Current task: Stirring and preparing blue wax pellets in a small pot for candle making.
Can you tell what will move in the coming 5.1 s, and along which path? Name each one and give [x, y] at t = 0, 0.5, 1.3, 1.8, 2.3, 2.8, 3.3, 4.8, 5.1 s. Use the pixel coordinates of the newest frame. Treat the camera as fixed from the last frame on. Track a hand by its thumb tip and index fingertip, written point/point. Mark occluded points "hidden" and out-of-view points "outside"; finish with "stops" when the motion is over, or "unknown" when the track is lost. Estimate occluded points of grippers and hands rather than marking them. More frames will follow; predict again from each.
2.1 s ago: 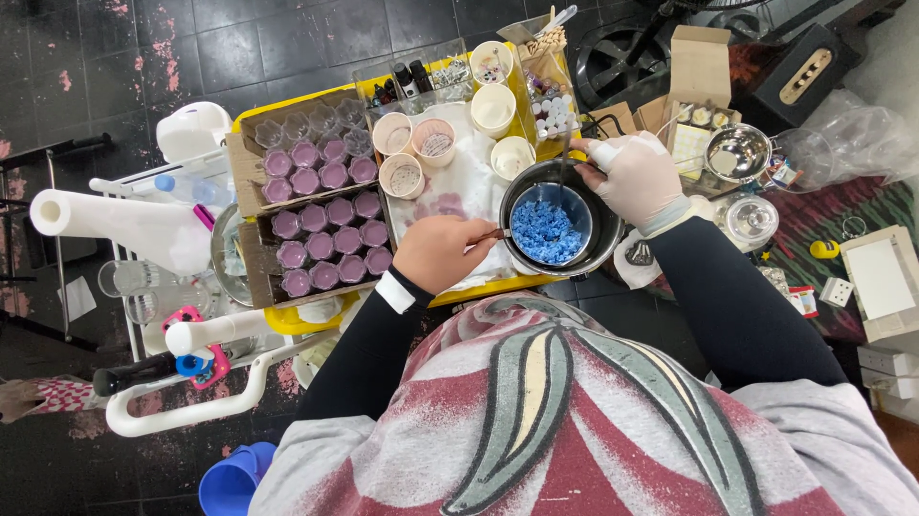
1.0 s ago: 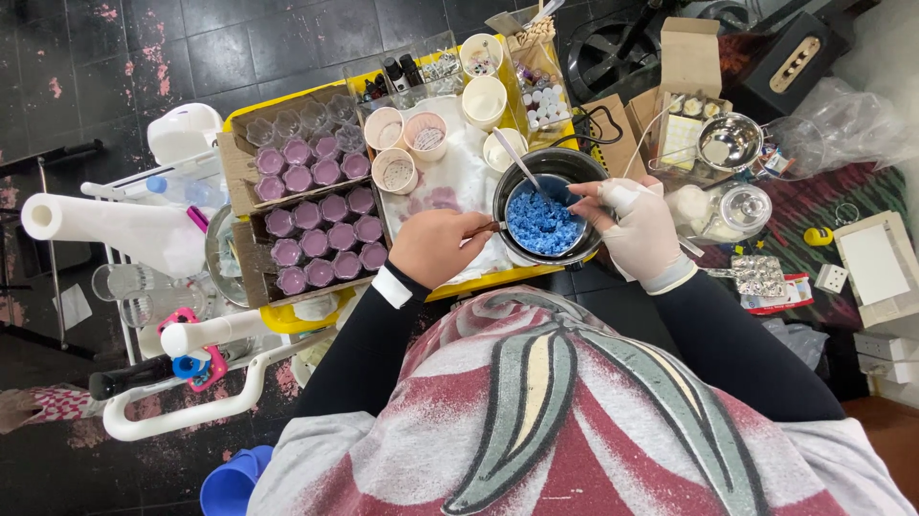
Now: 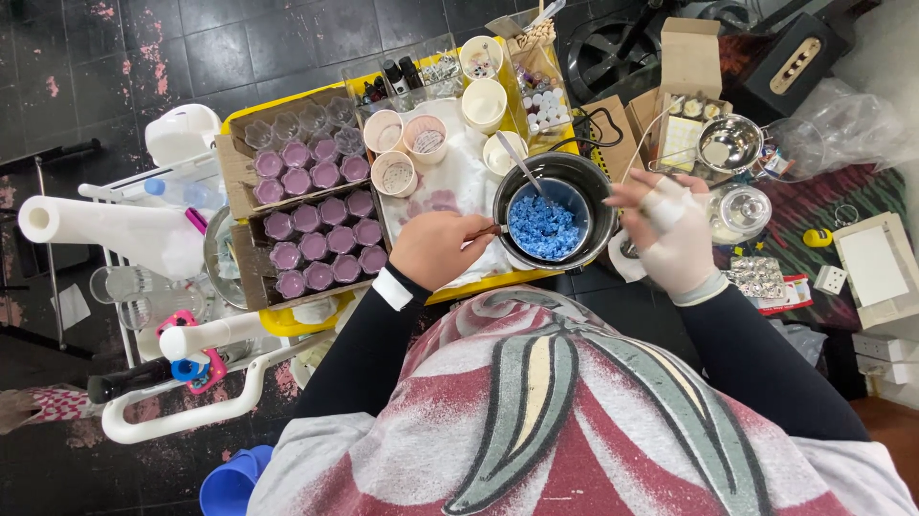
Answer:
metal spoon: [526, 171] [528, 173] [581, 202] [576, 222] [577, 230] [577, 217] [545, 230] [546, 248] [561, 256]
right hand: [621, 213]/[615, 188] [511, 189]/[546, 150] [606, 176]/[597, 185] [601, 217]/[595, 222] [592, 230]/[597, 231] [590, 204]/[592, 210] [550, 233]/[556, 231] [558, 251]/[558, 252] [584, 267]/[581, 263]

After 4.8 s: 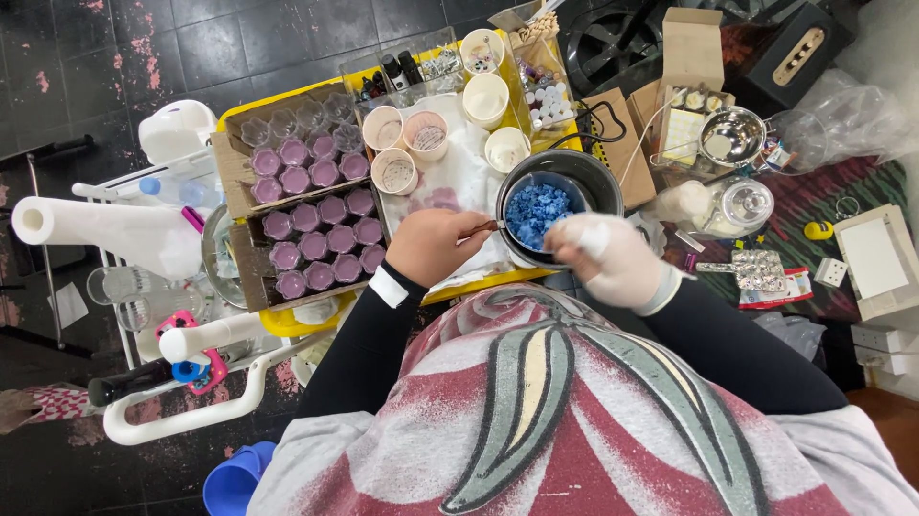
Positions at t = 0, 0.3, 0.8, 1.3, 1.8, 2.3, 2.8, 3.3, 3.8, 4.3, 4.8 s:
metal spoon: [544, 247] [559, 255] [533, 236] [569, 210] [565, 236] [574, 246] [563, 233] [565, 235] [535, 230] [564, 198] [544, 219]
right hand: [556, 250]/[556, 250] [583, 265]/[579, 261] [536, 230]/[536, 236] [602, 193]/[585, 206] [578, 247]/[581, 237] [578, 245]/[593, 250] [568, 204]/[573, 218] [586, 248]/[583, 240] [546, 239]/[544, 234] [592, 195]/[590, 204] [582, 233]/[576, 235]

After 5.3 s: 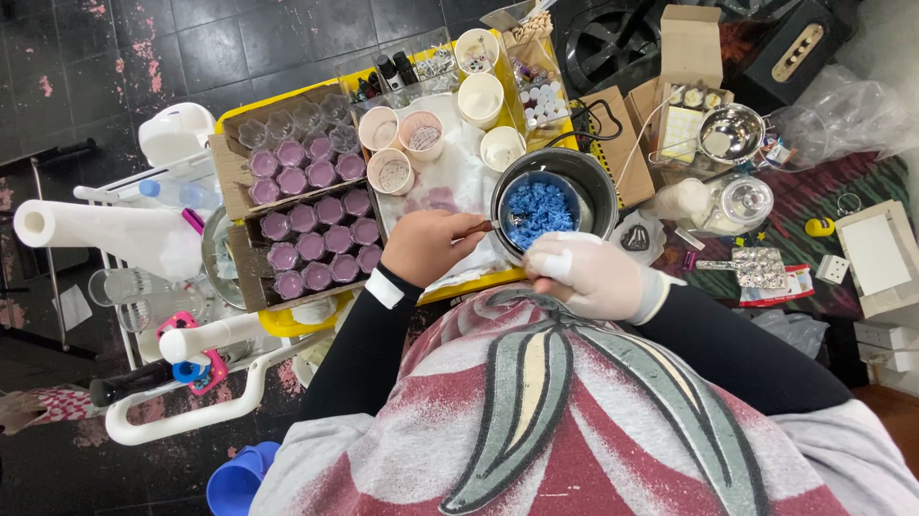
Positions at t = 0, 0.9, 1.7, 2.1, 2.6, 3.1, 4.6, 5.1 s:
metal spoon: [530, 244] [573, 222] [562, 233] [560, 231] [550, 231] [552, 218] [547, 234] [570, 226]
right hand: [532, 289]/[534, 276] [580, 220]/[589, 221] [572, 233]/[582, 229] [586, 229]/[577, 223] [562, 263]/[566, 249] [571, 227]/[567, 222] [572, 264]/[554, 265] [617, 233]/[594, 231]

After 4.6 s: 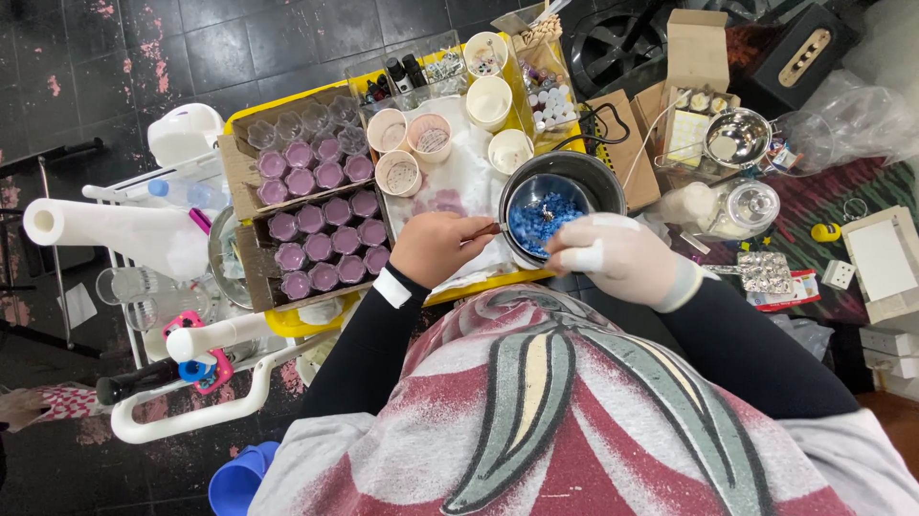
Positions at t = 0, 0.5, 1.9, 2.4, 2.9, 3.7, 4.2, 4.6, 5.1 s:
metal spoon: [550, 234] [573, 226] [573, 238] [553, 249] [558, 235] [549, 242] [570, 244] [557, 256] [588, 214]
right hand: [575, 263]/[557, 265] [620, 233]/[597, 230] [606, 229]/[593, 227] [576, 261]/[560, 246] [597, 233]/[570, 219] [581, 242]/[552, 235] [593, 233]/[577, 226] [586, 259]/[569, 253] [630, 211]/[619, 208]

